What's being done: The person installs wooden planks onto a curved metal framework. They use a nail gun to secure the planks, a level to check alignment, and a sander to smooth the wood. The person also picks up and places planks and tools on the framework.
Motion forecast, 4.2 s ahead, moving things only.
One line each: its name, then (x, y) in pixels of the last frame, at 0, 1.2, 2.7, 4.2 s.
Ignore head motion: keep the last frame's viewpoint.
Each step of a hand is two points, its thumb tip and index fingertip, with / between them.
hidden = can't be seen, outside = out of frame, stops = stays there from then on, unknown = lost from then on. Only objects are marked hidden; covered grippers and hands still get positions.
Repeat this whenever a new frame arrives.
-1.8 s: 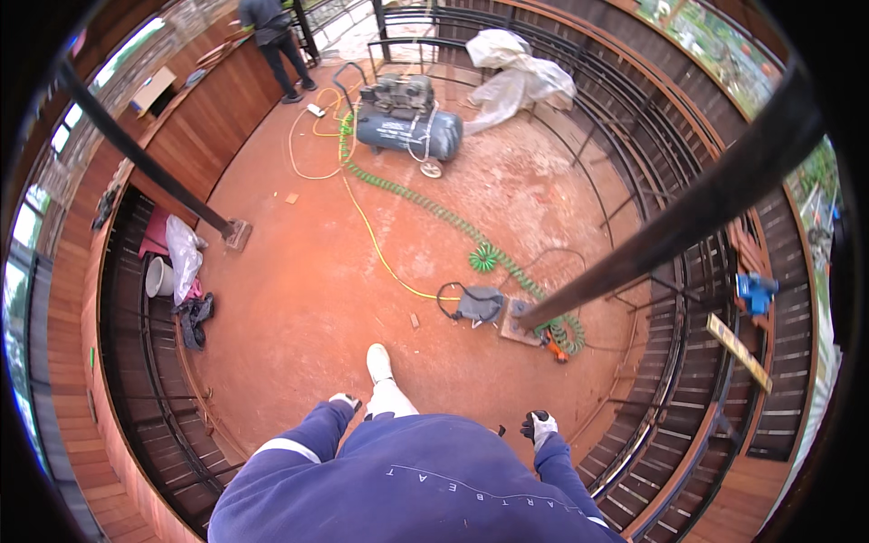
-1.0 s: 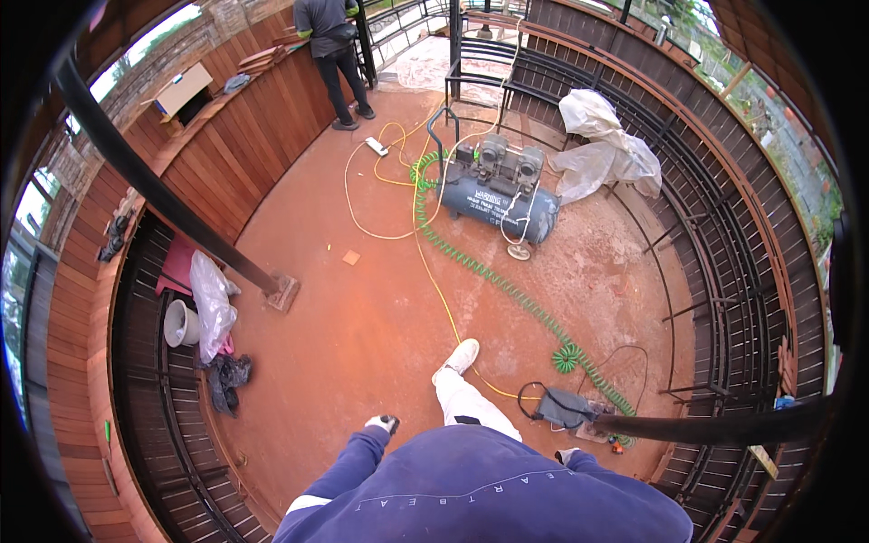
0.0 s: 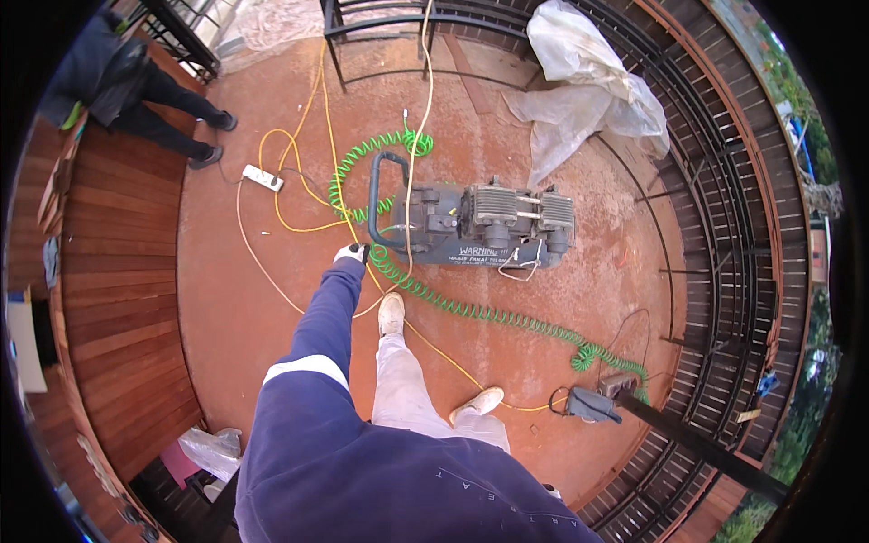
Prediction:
left hand: (365, 246)/(364, 249) (350, 250)/(352, 256) (586, 486)/(582, 485) (654, 512)/(652, 510)
right hand: (538, 478)/(539, 476) (481, 529)/(475, 528) outside outside

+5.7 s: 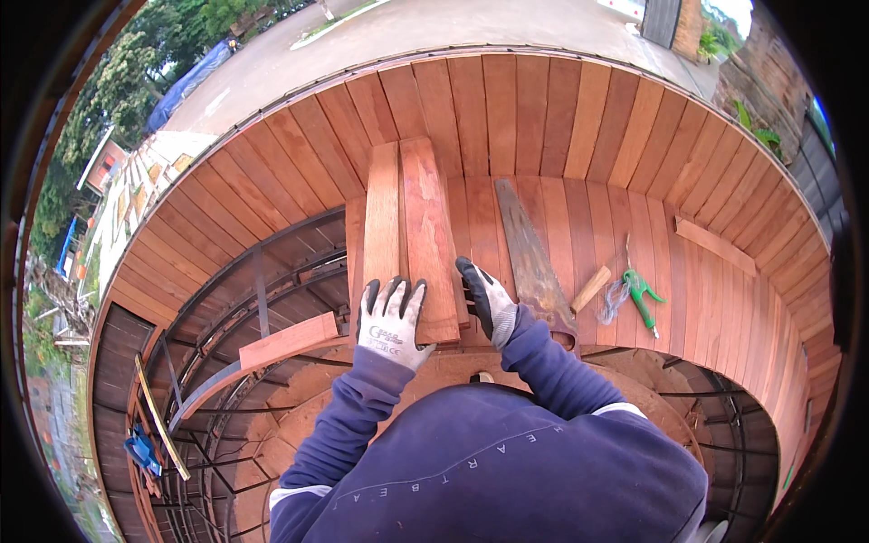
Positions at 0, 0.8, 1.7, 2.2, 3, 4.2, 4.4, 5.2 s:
mottled reddish wooden plank: (429, 240) (490, 244) (498, 257) (213, 396) (209, 368) (191, 369) (191, 375) (198, 376)
left hand: (430, 342)/(422, 282) (373, 340)/(343, 313) (313, 406)/(300, 384) (210, 389)/(217, 380) (197, 360)/(198, 355) (181, 358)/(184, 353) stops
right hand: (464, 292)/(459, 265) (500, 299)/(521, 276) (512, 311)/(534, 260) (240, 437)/(236, 391) (205, 371)/(212, 364) (184, 374)/(189, 366) (183, 379)/(190, 371) (188, 374)/(198, 365)

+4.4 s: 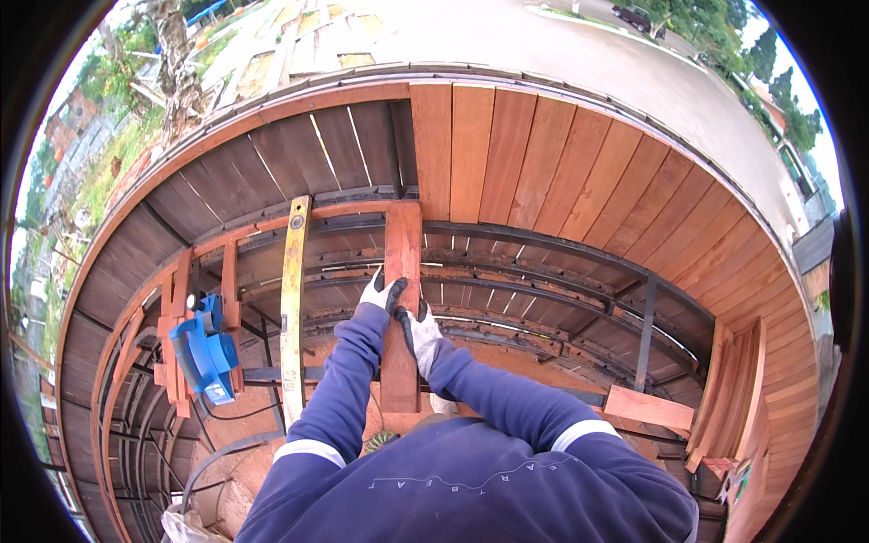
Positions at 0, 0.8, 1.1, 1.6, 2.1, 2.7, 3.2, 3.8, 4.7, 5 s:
mottled reddish wooden plank: (402, 304) (399, 305) (374, 299) (400, 302) stops
smooth pinkish-brown wooden plank: (751, 415) (751, 415) (751, 415) (751, 415) (751, 415) (751, 415) (751, 415) (751, 406) (756, 407) (788, 413)
stack of light orange wooden planks: (748, 394) (748, 394) (748, 394) (748, 394) (748, 394) (740, 396) (727, 396) (720, 389) (736, 389) (749, 409)
left hand: (403, 281)/(394, 266) (398, 277)/(387, 260) (360, 267)/(352, 251) (524, 287)/(527, 263) (684, 466)/(690, 453) (726, 424)/(718, 403) (733, 420)/(722, 401) (724, 417)/(714, 390) (741, 423)/(728, 390) (768, 432)/(760, 394)
right hand: (398, 310)/(407, 300) (398, 301)/(414, 293) (420, 324)/(434, 299) (695, 437)/(719, 431) (720, 445)/(747, 425) (715, 456)/(740, 438) (722, 450)/(734, 436) (734, 437)/(734, 428) (751, 431)/(748, 428) (762, 461)/(767, 442)

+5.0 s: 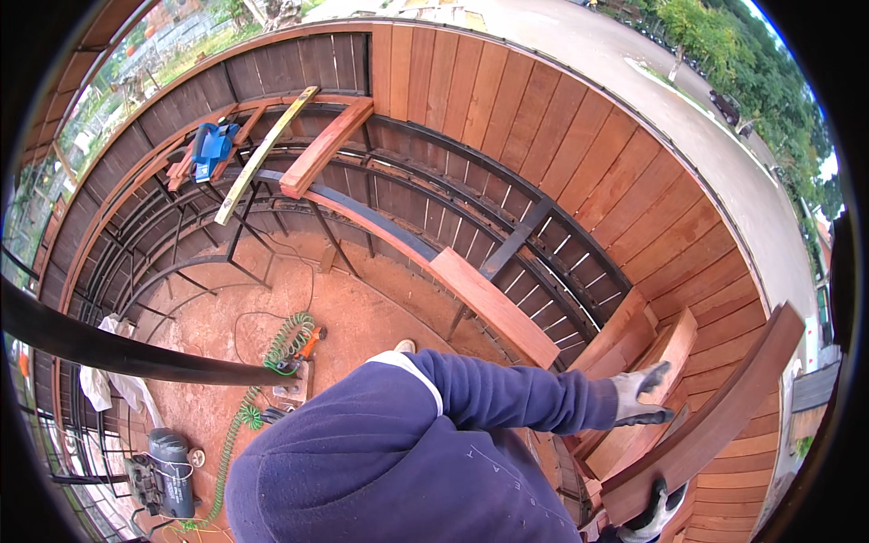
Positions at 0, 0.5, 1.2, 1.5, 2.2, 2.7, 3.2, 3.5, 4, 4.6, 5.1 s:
smooth pinkish-brown wooden plank: (714, 421) (502, 199) (287, 143) (308, 147) (302, 137) stops
stack of light orange wooden planks: (649, 394) (644, 385) (644, 385) (644, 385) (644, 385) (644, 385) (644, 385) (636, 396) (634, 384) (607, 322) (403, 197)
left hand: (665, 415)/(661, 362) (483, 214)/(498, 202) (295, 130)/(300, 136) (317, 134)/(324, 141) (264, 185)/(273, 182) (253, 184)/(254, 183) (471, 232)/(490, 223) (622, 389)/(616, 376) (616, 384)/(616, 371) (551, 363)/(568, 312) (362, 307)/(358, 227)
right hand: (657, 484)/(672, 461) (465, 330)/(519, 273) (355, 238)/(381, 216) (356, 242)/(382, 221) (301, 217)/(331, 192) (300, 209)/(323, 187) (621, 419)/(643, 415) (638, 418)/(634, 409) (631, 402)/(633, 389) (606, 332)/(602, 312) (433, 180)/(417, 186)

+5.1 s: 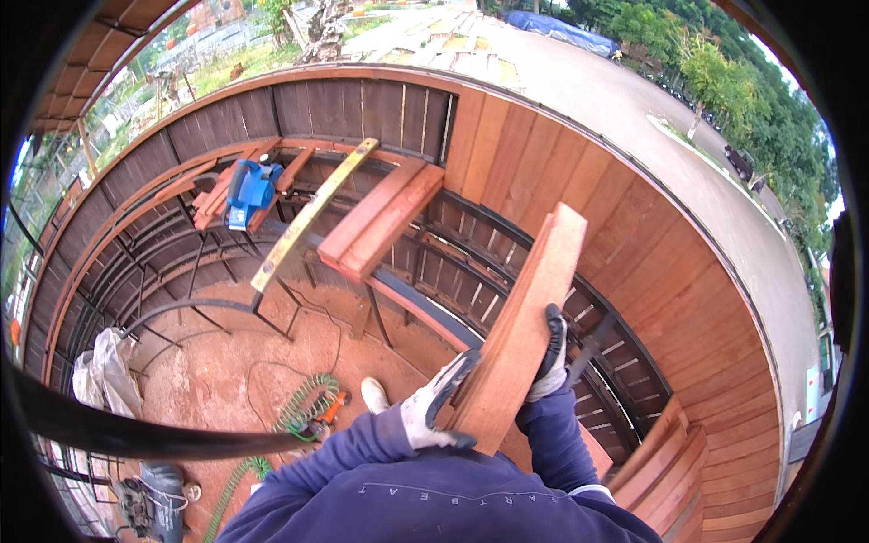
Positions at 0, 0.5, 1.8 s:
stack of light orange wooden planks: (523, 330) (379, 194) (400, 218)
left hand: (470, 442)/(472, 358) (355, 273)/(338, 232) (349, 218)/(353, 207)
right hand: (549, 310)/(522, 306) (401, 182)/(392, 189) (417, 202)/(413, 210)

